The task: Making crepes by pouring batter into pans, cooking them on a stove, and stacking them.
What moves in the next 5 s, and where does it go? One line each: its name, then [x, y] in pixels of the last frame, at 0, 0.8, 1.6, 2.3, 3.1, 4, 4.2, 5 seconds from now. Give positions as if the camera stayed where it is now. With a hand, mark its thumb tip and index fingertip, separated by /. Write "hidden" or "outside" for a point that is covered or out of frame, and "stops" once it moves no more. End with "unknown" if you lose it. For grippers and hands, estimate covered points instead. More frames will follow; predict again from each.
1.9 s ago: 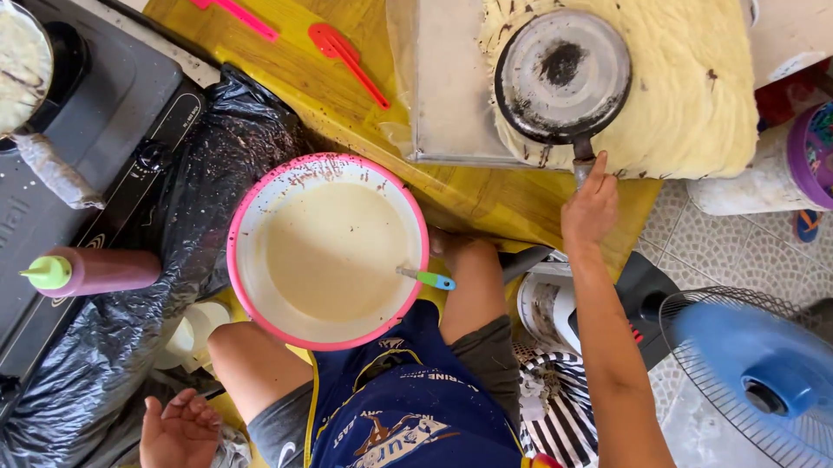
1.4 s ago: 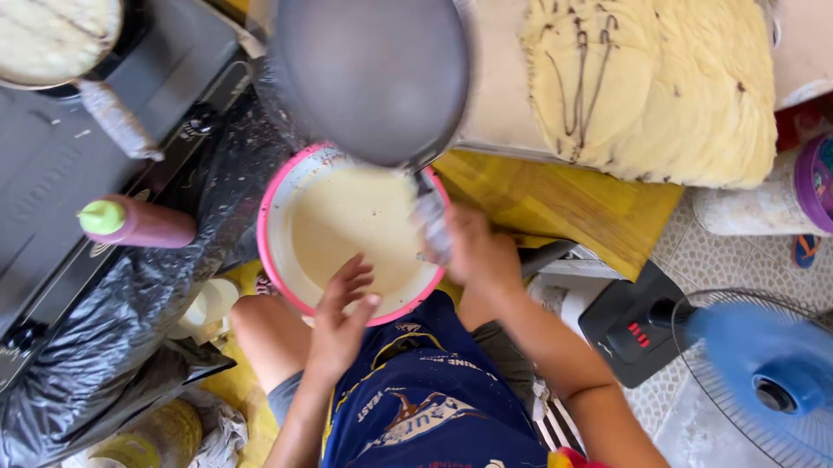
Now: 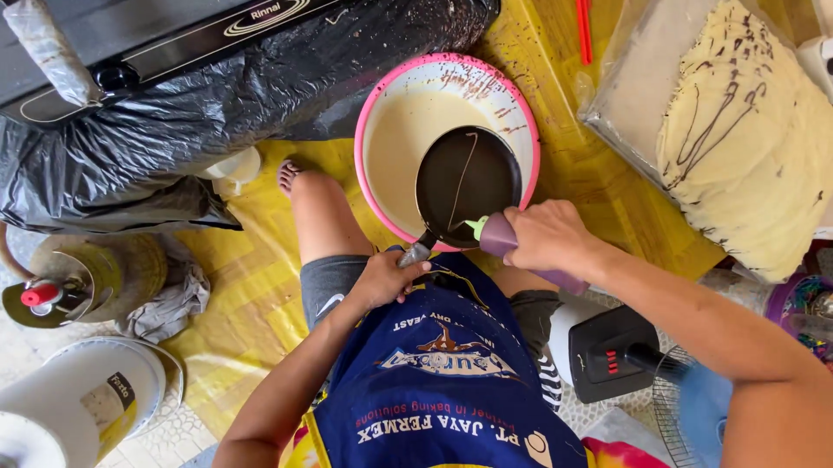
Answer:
small frying pan with wrapped handle: [469, 187] [18, 199] [399, 140] [395, 114] [437, 75] [463, 157] [457, 151] [411, 156]
purple squeeze bottle with green cap: [527, 247] [269, 25] [272, 17] stops
metal ladle with green and blue handle: [517, 219] [517, 219] [508, 180] [512, 159] [554, 154] [563, 167] [571, 152] [490, 205]
left hand: [427, 271]/[411, 283] [193, 323]/[196, 325] [371, 223]/[343, 232] [376, 186]/[365, 206] [434, 188]/[432, 205] [440, 231]/[426, 240] [431, 223]/[416, 236] [384, 196]/[359, 202]
right hand: [511, 247]/[523, 219] [265, 71]/outside [540, 199]/[540, 191] [552, 217]/[547, 188] [599, 226]/[591, 201] [582, 234]/[596, 208] [578, 222]/[596, 199] [516, 231]/[507, 224]

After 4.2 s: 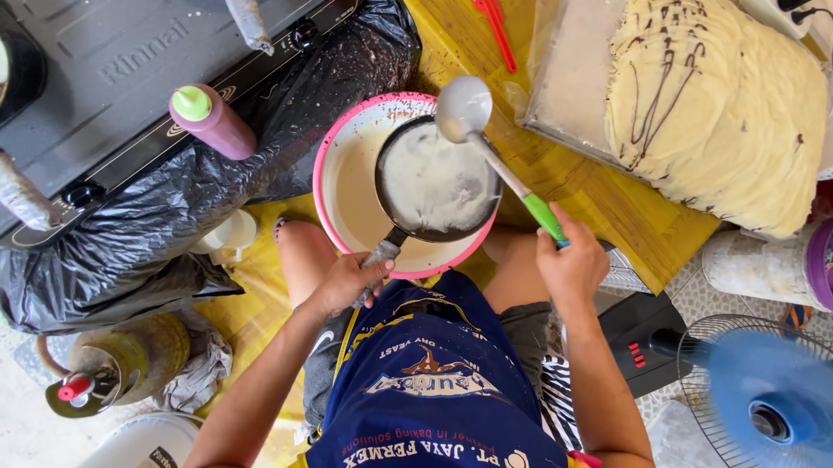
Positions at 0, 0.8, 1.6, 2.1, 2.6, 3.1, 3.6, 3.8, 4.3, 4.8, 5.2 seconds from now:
small frying pan with wrapped handle: [439, 181] [398, 194] [381, 183] outside outside outside outside outside outside outside hidden
small frying pan with wrapped handle: hidden hidden outside outside [690, 156] [647, 137] [656, 126] [665, 103] [336, 42] [45, 258] [281, 214]
purple squeeze bottle with green cap: [215, 122] [215, 122] [215, 122] [215, 122] [215, 122] [215, 122] [215, 122] [215, 122] [215, 122] [210, 129] [385, 194]
metal ladle with green and blue handle: [505, 170] [460, 230] [487, 249] stops
left hand: [391, 264]/[382, 278] [344, 246]/[322, 256] [346, 240]/[353, 257] outside/[253, 15] [284, 128]/[342, 151] [361, 247]/[379, 261] [374, 249]/[389, 263] [386, 255]/[398, 269] [436, 242]/[413, 199] [184, 366]/[198, 388] [306, 323]/[309, 344]
right hand: [541, 234]/[551, 208] [495, 251]/[487, 245] outside/[199, 1] [539, 114]/[504, 92] [617, 269]/[616, 259] [626, 243]/[664, 211] [641, 236]/[683, 203] [672, 212]/[704, 175] [451, 187]/[423, 221] [196, 169]/[226, 88] [344, 206]/[360, 138]

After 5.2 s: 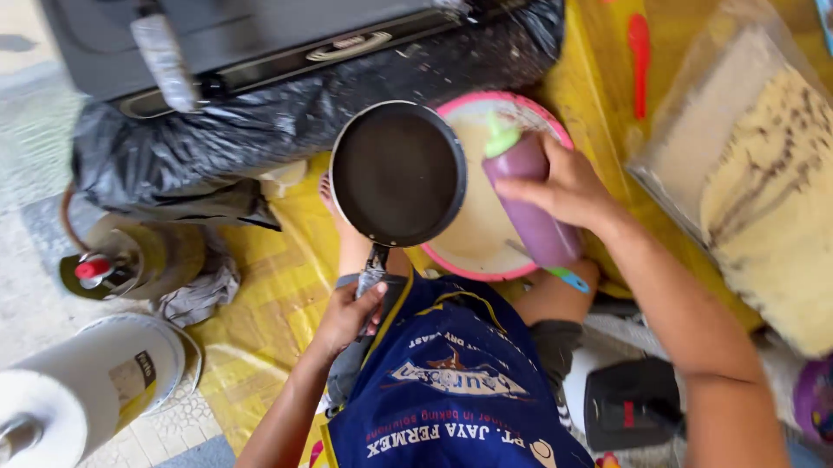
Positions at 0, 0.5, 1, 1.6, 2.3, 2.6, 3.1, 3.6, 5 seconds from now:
small frying pan with wrapped handle: [398, 175] [540, 226] [510, 193] [197, 115] [505, 206] [511, 209] [481, 197] [469, 187] [540, 145]
purple squeeze bottle with green cap: [528, 198] [595, 301] [618, 257] [386, 58] [384, 75] stops
metal ladle with green and blue handle: [553, 269] [553, 269] [553, 269] [553, 269] [553, 269] [553, 269] [549, 270] [571, 255] [594, 234]
left hand: [382, 285]/[377, 304] [479, 311]/[464, 324] [452, 295]/[440, 311] [240, 293]/[247, 308] [430, 306]/[419, 317] [447, 289]/[432, 303] [429, 282]/[402, 291] [410, 257]/[380, 263] [486, 237]/[481, 259]
right hand: [488, 195]/[516, 136] [561, 291]/[589, 260] [583, 241]/[620, 207] [369, 79]/[415, 19] [626, 447]/[631, 441] [540, 426]/[549, 437] [543, 280]/[561, 264] [602, 285]/[605, 280] [633, 310]/[637, 286]

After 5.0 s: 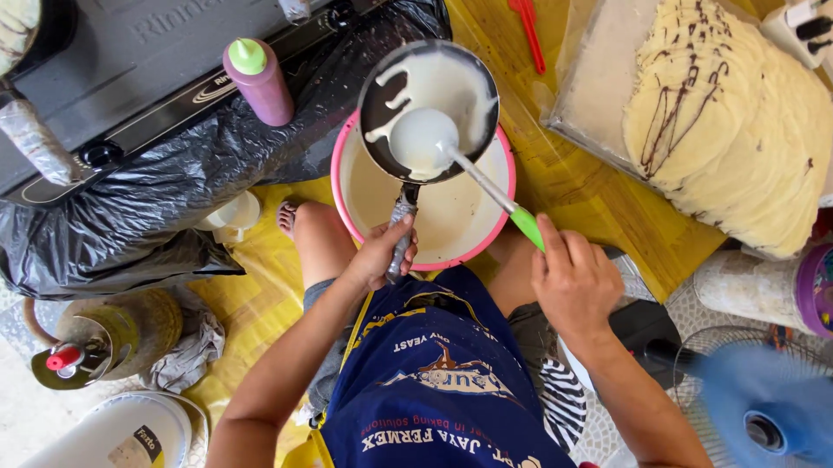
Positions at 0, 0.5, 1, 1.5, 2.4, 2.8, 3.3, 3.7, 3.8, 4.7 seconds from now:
small frying pan with wrapped handle: [428, 113] [462, 192] [499, 173] [457, 136] [432, 178] [438, 171] [267, 44] outside outside hidden
small frying pan with wrapped handle: [13, 26] [13, 26] [13, 26] [13, 26] [13, 26] [13, 26] outside outside [410, 12] [636, 166]
metal ladle with green and blue handle: [476, 175] [502, 183] [544, 158] [523, 198] [474, 241] stops
left hand: [407, 215]/[412, 239] [417, 248]/[402, 268] [451, 271]/[449, 283] [422, 224]/[415, 240] [367, 239]/[348, 242] [411, 261]/[412, 269] [275, 213]/[275, 232] [20, 116]/[63, 138] [14, 112]/[59, 132] [185, 236]/[226, 251]
right hand: [548, 240]/[540, 215] [539, 242]/[548, 218] [578, 234]/[584, 206] [556, 259]/[568, 238] [490, 255]/[486, 246] [303, 213]/[287, 199] outside [404, 114]/[358, 86] [474, 168]/[438, 141] [616, 260]/[655, 235]

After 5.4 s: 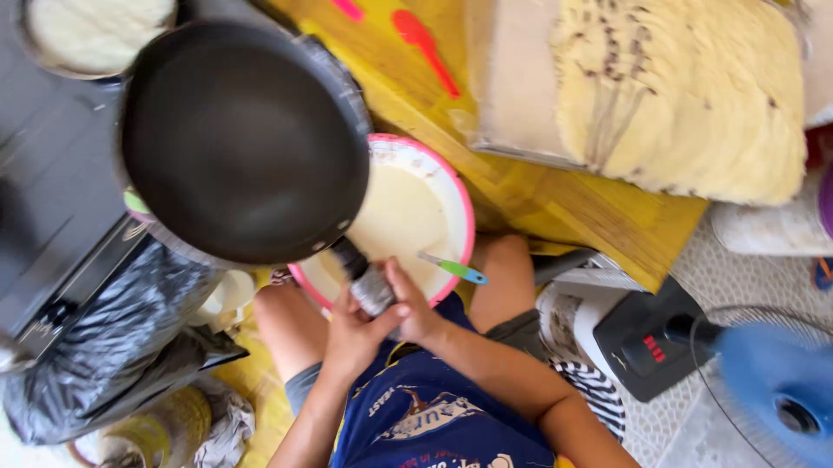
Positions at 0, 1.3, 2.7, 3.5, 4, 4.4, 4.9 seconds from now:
small frying pan with wrapped handle: [243, 143] [419, 239] [196, 266] [271, 233] [324, 237] [343, 230] [349, 220]
purple squeeze bottle with green cap: [150, 218] [455, 278] hidden [200, 198] stops
metal ladle with green and blue handle: [452, 266] [452, 266] [452, 266] [452, 266] [452, 253] [457, 247] [461, 227]
left hand: [405, 321]/[382, 274] [406, 346]/[399, 354] [311, 402]/[308, 401] [350, 377]/[346, 371] [357, 347]/[345, 366] [342, 334]/[334, 358] [335, 326]/[317, 342]
right hand: [397, 260]/[367, 287] [464, 287]/[463, 239] [597, 164]/[597, 166] [639, 161]/[650, 165] [474, 257]/[472, 256] [486, 241]/[492, 242] [512, 222]/[512, 218]

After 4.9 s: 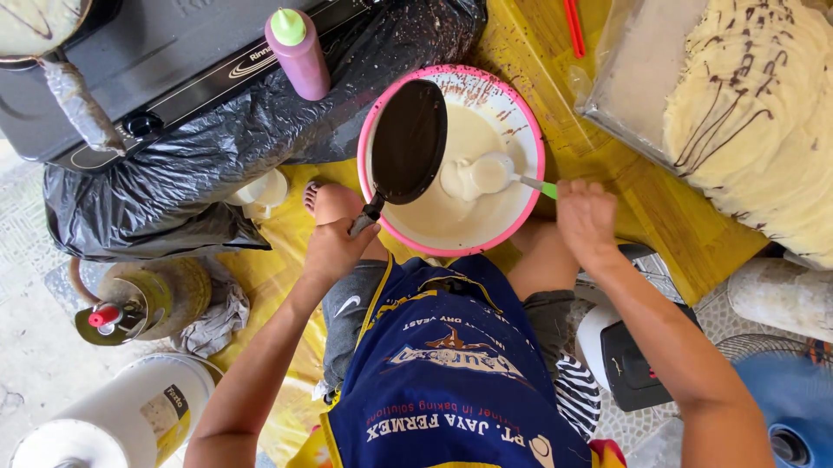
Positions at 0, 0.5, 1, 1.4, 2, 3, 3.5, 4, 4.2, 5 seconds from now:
small frying pan with wrapped handle: [409, 143] [449, 137] [436, 106] [456, 96] [500, 162] [451, 152] [451, 157] [439, 147] [424, 136] outside
metal ladle with green and blue handle: [521, 179] [537, 169] [554, 123] [544, 131] [553, 155] [560, 177] [506, 210] [509, 210] [519, 207] [519, 207]
left hand: [379, 230]/[352, 242] [403, 194]/[394, 211] [397, 177]/[400, 202] [441, 208]/[444, 221] [462, 210]/[447, 226] [408, 223]/[387, 221] [379, 218]/[378, 221] [396, 226]/[378, 224] [401, 224]/[392, 234] outside
right hand: [567, 192]/[567, 188] [606, 223]/[605, 193] [614, 191]/[614, 157] [618, 210]/[615, 175] [590, 219]/[598, 192] [594, 231]/[598, 210] [541, 234]/[529, 227] [525, 203]/[524, 189] [415, 19]/[413, 3] [648, 75]/[616, 39]

